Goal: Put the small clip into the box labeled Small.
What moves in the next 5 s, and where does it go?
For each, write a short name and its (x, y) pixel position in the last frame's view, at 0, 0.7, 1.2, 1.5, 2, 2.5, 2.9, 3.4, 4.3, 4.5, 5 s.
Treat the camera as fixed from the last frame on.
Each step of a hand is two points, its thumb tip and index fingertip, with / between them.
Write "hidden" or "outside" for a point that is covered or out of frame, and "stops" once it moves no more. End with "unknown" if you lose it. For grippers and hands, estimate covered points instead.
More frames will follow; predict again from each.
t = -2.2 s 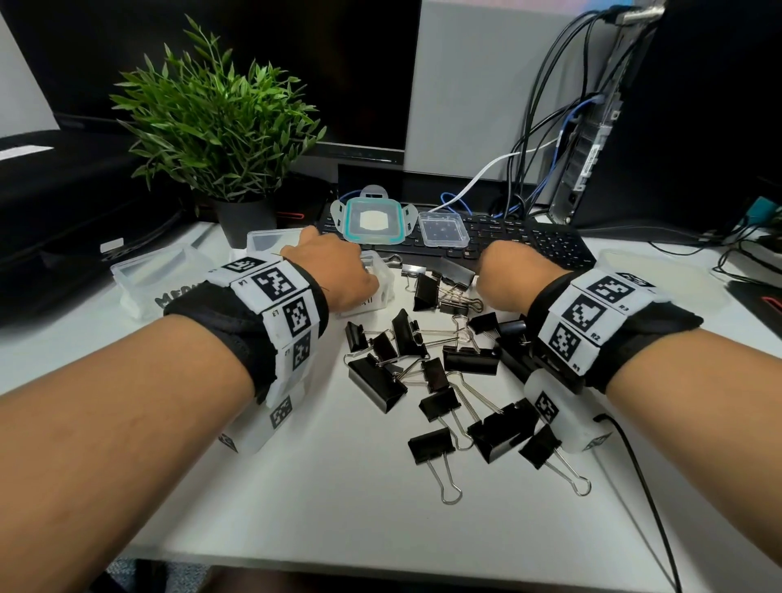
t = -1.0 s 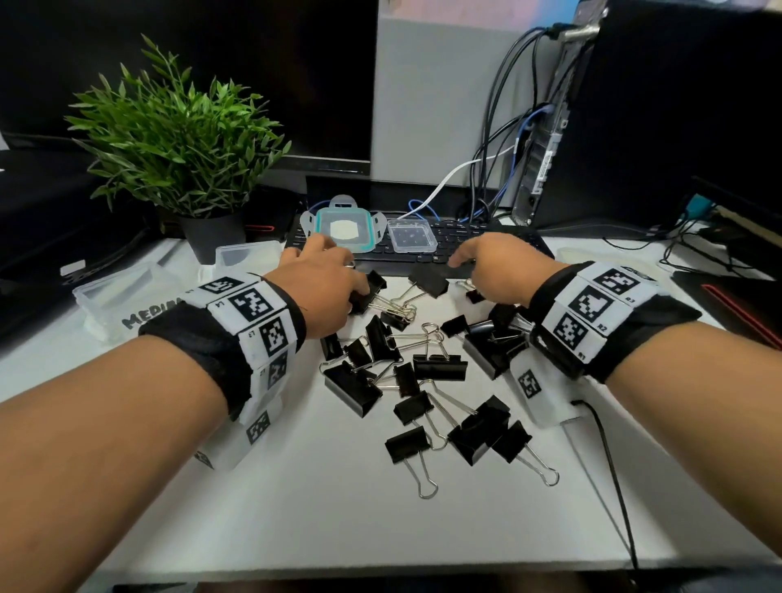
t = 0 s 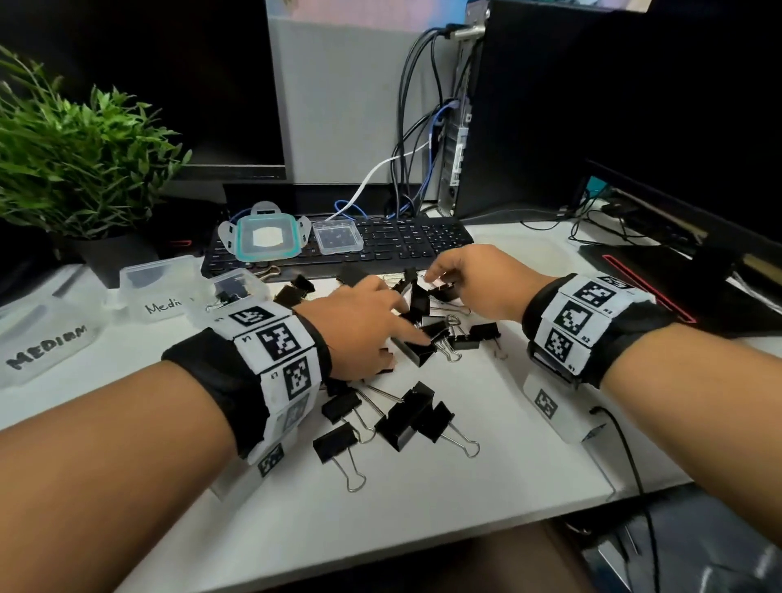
large black binder clip: (404, 417) (404, 417) (404, 417) (404, 417) (404, 417) (404, 417) (404, 417) (404, 417) (383, 395) (370, 398) (353, 396)
large black binder clip: (418, 347) (387, 341) (362, 254) (327, 273) hidden hidden hidden hidden hidden hidden hidden
small black binder clip: hidden hidden hidden hidden hidden hidden hidden hidden (417, 383) (417, 383) (375, 343)
left hand: (406, 350)/(444, 323) (400, 357)/(404, 324) (363, 259)/(364, 229) (319, 272)/(316, 248) (335, 311)/(341, 289) (251, 312)/(278, 290) (255, 323)/(281, 310) (267, 342)/(321, 321) (388, 399)/(375, 398) (362, 369)/(346, 374) (325, 336)/(320, 345)
right hand: (468, 283)/(424, 278) (428, 347)/(423, 331) (456, 248)/(444, 229) (474, 294)/(458, 284) (464, 295)/(427, 275) (386, 313)/(330, 299) (368, 321)/(322, 335) (367, 315)/(301, 315) (388, 316)/(386, 322) (390, 355)/(403, 343) (403, 389)/(401, 371)

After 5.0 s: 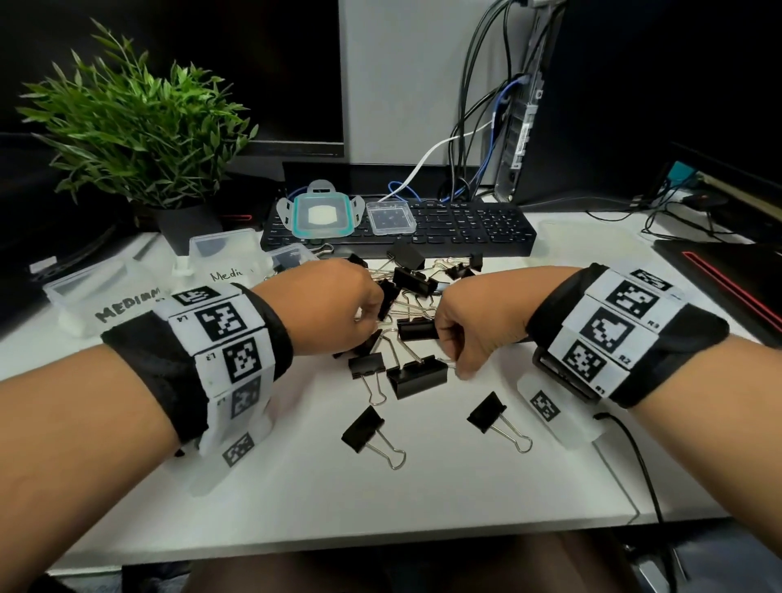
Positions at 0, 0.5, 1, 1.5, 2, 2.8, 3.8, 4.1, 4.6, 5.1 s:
large black binder clip: (329, 330) (329, 330) (329, 330) (329, 330) (329, 330) (329, 330) (337, 325) (311, 340) (316, 347) (307, 345)
small black binder clip: (427, 326) (388, 284) (360, 280) (259, 260) (271, 263) hidden hidden hidden hidden hidden
small black binder clip: hidden hidden hidden hidden hidden hidden hidden (358, 338) (388, 328) (396, 324)
medium black binder clip: hidden (375, 308) (375, 303) (377, 303) (404, 293) (402, 308) (404, 292) (400, 304) stops
left hand: (376, 314)/(370, 323) (387, 289)/(398, 271) (344, 267)/(355, 268) (225, 239)/(258, 237) (224, 242)/(265, 241) (326, 288)/(357, 284) (347, 335)/(356, 320) (315, 329)/(331, 332) (323, 336)/(344, 338) (330, 332)/(351, 338)
right hand: (452, 375)/(450, 356) (402, 301)/(397, 299) (373, 281)/(379, 287) (385, 300)/(359, 298) (400, 305)/(387, 312) (406, 305)/(378, 335) (397, 303)/(384, 315) (383, 334)/(353, 330) (387, 323)/(373, 322) (397, 327)/(370, 323)

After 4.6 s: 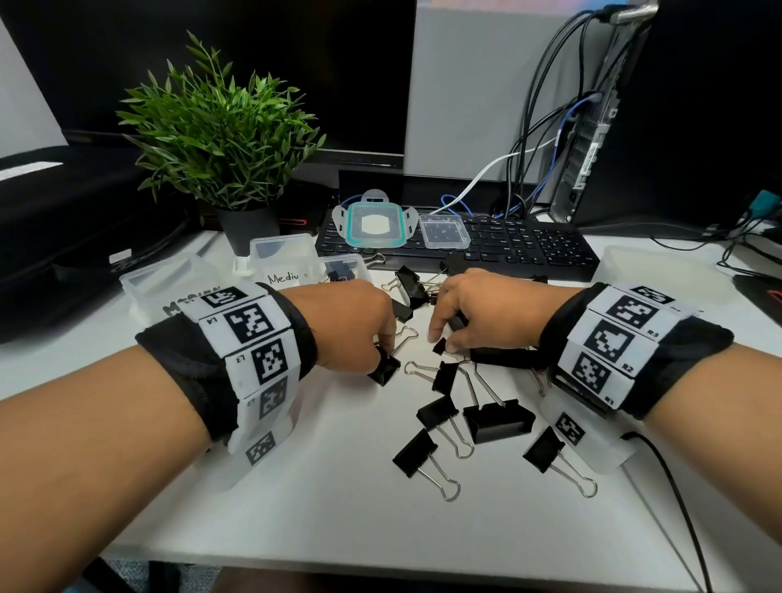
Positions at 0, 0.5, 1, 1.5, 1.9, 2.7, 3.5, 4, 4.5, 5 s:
clear box labeled Small: (346, 270) (346, 270) (346, 270) (346, 270) (351, 273) (358, 278) (295, 323) hidden hidden hidden
small black binder clip: (440, 347) (448, 343) (440, 334) (419, 299) (420, 290) hidden hidden hidden hidden hidden
left hand: (375, 349)/(395, 353) (383, 346)/(402, 354) (388, 336)/(398, 344) (396, 335)/(392, 341) (415, 297)/(407, 304) (376, 279)/(357, 235) (318, 315)/(316, 296) (369, 280)/(352, 272) (367, 273)/(384, 274) (387, 307)/(386, 313)
right hand: (440, 342)/(424, 339) (450, 347)/(421, 340) (450, 325)/(440, 327) (435, 304)/(415, 293) (423, 292)/(419, 289) (459, 308)/(419, 281) (449, 341)/(405, 314) (489, 276)/(468, 266) (488, 296)/(460, 285) (572, 302)/(551, 292)

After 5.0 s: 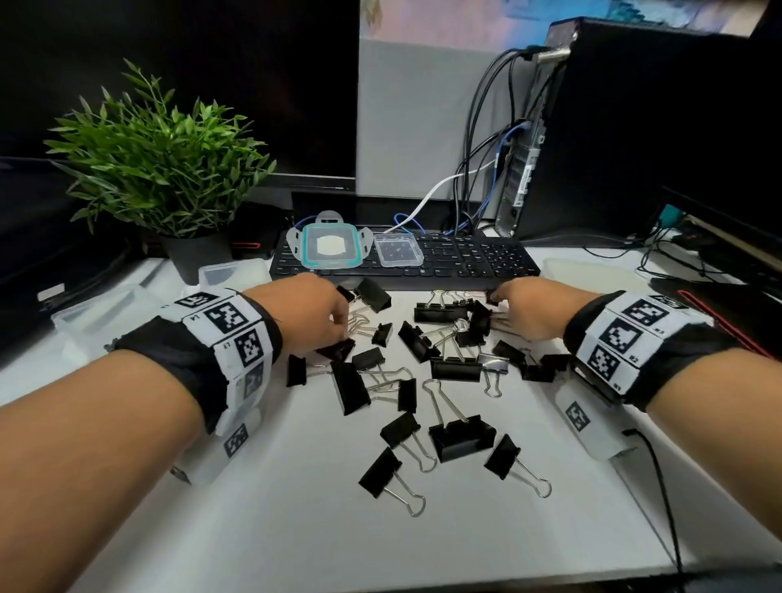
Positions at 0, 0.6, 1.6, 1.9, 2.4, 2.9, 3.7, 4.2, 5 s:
medium black binder clip: (380, 472) (380, 472) (380, 472) (380, 472) (380, 472) (380, 472) (380, 472) (380, 472) (425, 412)
medium black binder clip: (502, 456) (502, 456) (502, 456) (502, 456) (502, 456) (502, 456) (478, 422) (478, 386) (478, 386)
large black binder clip: (462, 438) (462, 438) (462, 438) (462, 438) (462, 438) (465, 445) (448, 362) stops
medium black binder clip: (400, 429) (400, 429) (400, 429) (400, 429) (400, 429) (400, 429) (399, 397) (405, 392) hidden
left hand: (347, 328)/(346, 334) (417, 320)/(426, 302) (395, 331)/(415, 332) (390, 349)/(411, 344) (402, 397)/(407, 337) (433, 414)/(433, 329) (423, 394)/(422, 330) (412, 424)/(427, 323) (442, 401)/(470, 328)
right hand: (519, 312)/(500, 303) (529, 310)/(501, 302) (519, 339)/(455, 333) (524, 333)/(466, 324) (496, 351)/(439, 355) (458, 413)/(429, 370) (478, 433)/(425, 331) (538, 319)/(533, 321) (528, 321)/(514, 315)

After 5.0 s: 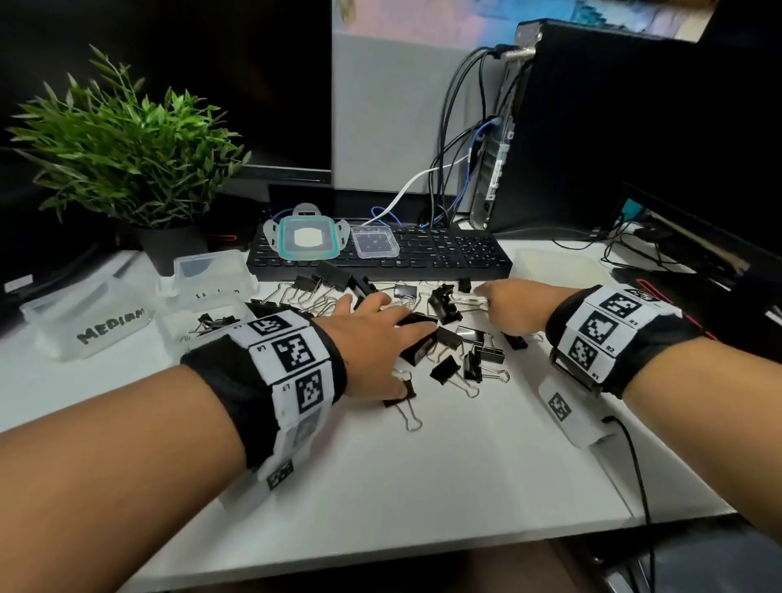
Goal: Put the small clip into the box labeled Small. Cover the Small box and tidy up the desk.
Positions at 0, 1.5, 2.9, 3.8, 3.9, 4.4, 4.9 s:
clear box labeled Small: (208, 325) (253, 337) (239, 342) (235, 336) (238, 336) (232, 339) (231, 340)
small clear lid: (374, 241) (372, 257) (235, 310) (229, 312) (230, 314) (227, 319) (226, 320)
left hand: (414, 382)/(441, 314) (264, 347)/(257, 294) (251, 328)/(235, 262) (206, 326)/(234, 290) (233, 330)/(238, 290) (224, 329)/(252, 285) (218, 371)/(240, 291)
right hand: (496, 307)/(484, 303) (398, 272)/(393, 272) (272, 327)/(253, 265) (290, 303)/(253, 297) (286, 304)/(251, 298) (273, 310)/(242, 314) (252, 348)/(232, 306)

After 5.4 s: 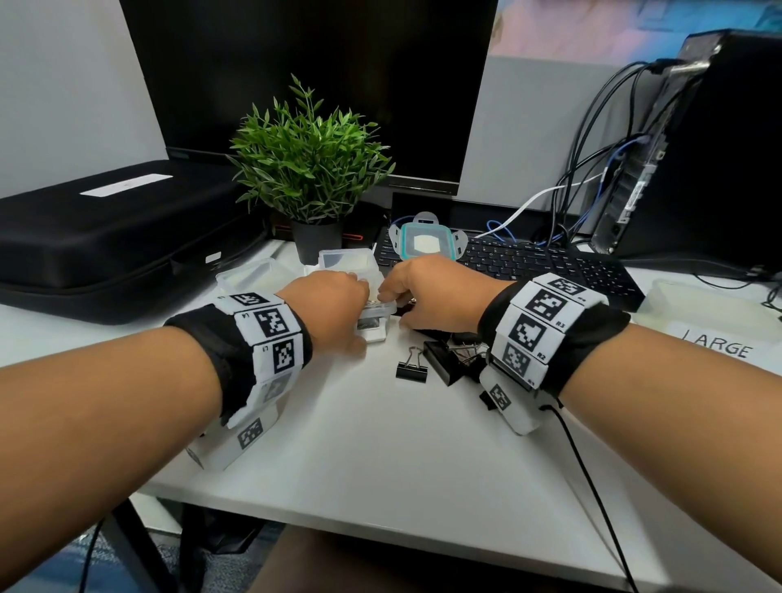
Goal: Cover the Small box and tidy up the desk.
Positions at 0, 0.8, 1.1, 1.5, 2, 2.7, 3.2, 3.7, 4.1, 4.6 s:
clear box labeled Small: (374, 325) (382, 324) (371, 321) (368, 323) (384, 324) (386, 331) (391, 337) (407, 336) (422, 318) (414, 321)
small clear lid: (376, 308) (385, 307) (376, 307) (370, 308) (386, 302) (387, 310) (394, 319) (412, 320) (428, 302) (414, 302)
left hand: (369, 341)/(362, 294) (380, 335)/(365, 307) (372, 307)/(361, 295) (374, 283)/(357, 291) (335, 286)/(370, 290) (346, 316)/(386, 298) (350, 325)/(392, 303) (374, 365)/(415, 289) (387, 337)/(421, 279) (389, 310)/(410, 290)
right hand: (401, 317)/(379, 298) (402, 310)/(377, 302) (394, 319)/(377, 301) (383, 312)/(380, 306) (429, 287)/(408, 296) (418, 304)/(407, 297) (421, 338)/(404, 314) (426, 330)/(415, 294) (431, 341)/(418, 288) (428, 348)/(410, 290)

